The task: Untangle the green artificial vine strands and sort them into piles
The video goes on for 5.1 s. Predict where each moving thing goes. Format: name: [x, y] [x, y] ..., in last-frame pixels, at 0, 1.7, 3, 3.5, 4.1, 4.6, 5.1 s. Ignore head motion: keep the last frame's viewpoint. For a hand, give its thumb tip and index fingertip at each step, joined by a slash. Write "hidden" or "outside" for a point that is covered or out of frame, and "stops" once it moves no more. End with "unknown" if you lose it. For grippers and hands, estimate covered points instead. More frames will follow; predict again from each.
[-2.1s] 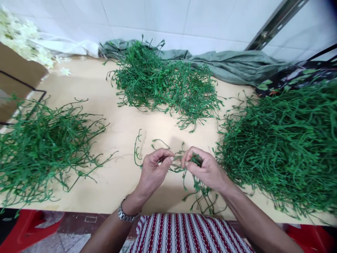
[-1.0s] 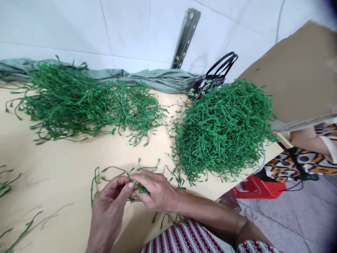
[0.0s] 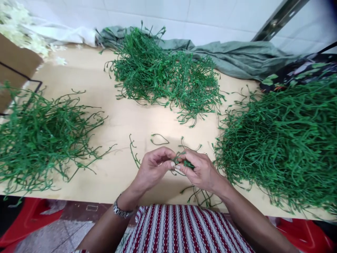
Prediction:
long branched green stem: [134, 153] [113, 178] hidden hidden [123, 165] [119, 170] [128, 172]
left hand: [178, 164]/[176, 160] [167, 163]/[169, 166] unknown
right hand: [177, 166]/[177, 164] [173, 164]/[171, 165] [280, 129]/[290, 115] [283, 130]/[298, 111] [241, 156]/[236, 138] [176, 161]/[173, 150] [173, 158]/[172, 156]

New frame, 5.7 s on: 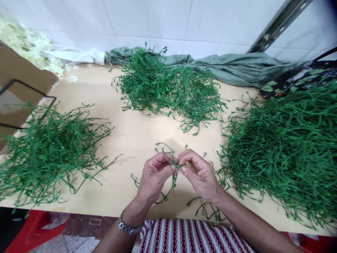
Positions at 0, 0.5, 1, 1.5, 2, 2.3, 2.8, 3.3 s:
long branched green stem: [135, 181] [131, 184] [128, 183] [128, 184] [132, 177] [136, 176] [139, 185] [138, 185]
left hand: [177, 166]/[175, 162] [176, 167]/[171, 166] [176, 168]/[173, 168] [174, 166]/[171, 166] [182, 169]/[178, 173] [185, 170]/[184, 173] [183, 166]/[179, 168] [181, 168]/[178, 169]
right hand: [181, 166]/[180, 167] [178, 169]/[177, 165] [178, 169]/[179, 169] [176, 168]/[175, 166] [184, 173]/[184, 173] [189, 168]/[190, 169] [185, 172]/[184, 173] [185, 177]/[184, 176]

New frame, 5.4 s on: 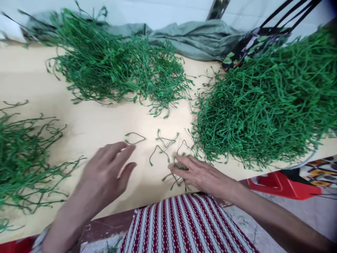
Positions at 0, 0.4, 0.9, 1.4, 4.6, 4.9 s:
handful of loose green sprigs: [180, 171] [166, 155] [167, 153] [298, 78] hidden hidden
left hand: [131, 165]/[132, 150] [145, 142]/[148, 132] [152, 155]/[162, 155] unknown
right hand: [190, 174]/[170, 169] [166, 159]/[158, 134] [163, 149]/[158, 153] [281, 75]/[272, 76] [214, 53]/[209, 46] [136, 63]/[130, 50]

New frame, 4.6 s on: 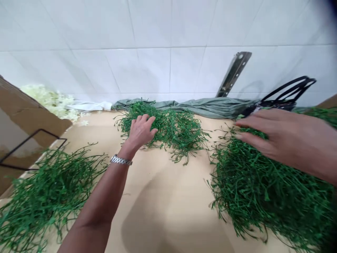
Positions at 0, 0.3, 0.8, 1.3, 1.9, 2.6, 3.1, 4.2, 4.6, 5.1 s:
tangled clump of thin green vines: [184, 132] [184, 132] [188, 140] [192, 127] [177, 190] [178, 189] [185, 198] [190, 227] [185, 212] [182, 214]
left hand: [155, 129]/[154, 118] [156, 138]/[158, 136] [159, 146]/[159, 140] [156, 139]/[155, 134] [155, 140]/[155, 131] [94, 200]/[97, 193] [172, 211]/[179, 209] [121, 213]/[134, 207] [144, 191]/[149, 183] [139, 198]/[137, 200]
right hand: [222, 133]/[218, 126] [170, 127]/[167, 120] [181, 140]/[179, 128] [194, 128]/[188, 124] [180, 213]/[164, 194] [184, 211]/[170, 197] [203, 217]/[196, 197] [176, 187]/[174, 185] [183, 177]/[183, 179] [175, 192]/[172, 177]

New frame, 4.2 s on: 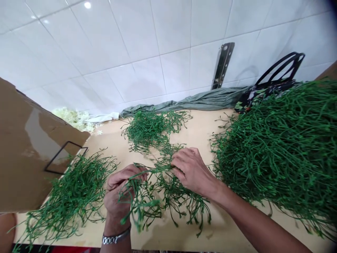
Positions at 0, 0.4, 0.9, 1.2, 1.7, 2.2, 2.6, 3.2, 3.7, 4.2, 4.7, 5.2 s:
tangled clump of thin green vines: [175, 183] [176, 179] [176, 181] [179, 180] [178, 185] [180, 175] [183, 180] [184, 179] [183, 178] [183, 175] [187, 183] [184, 180]
left hand: [130, 181]/[139, 178] [148, 172]/[152, 166] [143, 173]/[142, 176] [149, 185]/[154, 178] [164, 215]/[173, 214] [154, 163]/[160, 155] [170, 155]/[177, 155] [166, 162]/[170, 157] [163, 160]/[168, 162] [168, 162]/[175, 158] [181, 164]/[180, 163] [174, 162]/[171, 162]
right hand: [175, 168]/[173, 168] [179, 160]/[180, 162] [177, 176]/[174, 165] [185, 168]/[180, 163] [187, 183]/[175, 182] [187, 144]/[183, 145] [182, 154]/[178, 145] [199, 159]/[190, 150] [203, 161]/[191, 152] [201, 161]/[191, 161] [186, 167]/[183, 160] [193, 165]/[187, 165]

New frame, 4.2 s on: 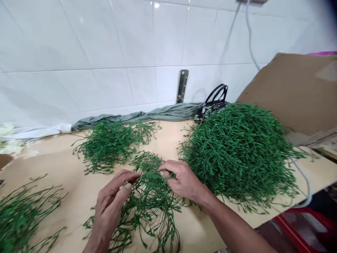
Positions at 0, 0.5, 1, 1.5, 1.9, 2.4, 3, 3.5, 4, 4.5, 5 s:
tangled clump of thin green vines: [152, 195] [155, 203] [150, 202] [149, 185] stops
left hand: [132, 185]/[141, 178] [148, 183]/[147, 183] [140, 183]/[137, 184] [150, 190]/[150, 192] [152, 198]/[154, 199] [149, 211]/[148, 228] [156, 201]/[159, 198] [159, 205]/[157, 212] [156, 211]/[155, 222] [160, 207]/[162, 217] [160, 201]/[162, 202]
right hand: [167, 175]/[158, 178] [153, 186]/[149, 178] [160, 181]/[155, 182] [154, 193]/[146, 182] [157, 195]/[153, 194] [163, 202]/[168, 211] [160, 203]/[157, 200] [159, 206]/[157, 203] [166, 204]/[169, 213] [166, 196]/[165, 204] [162, 198]/[162, 198]

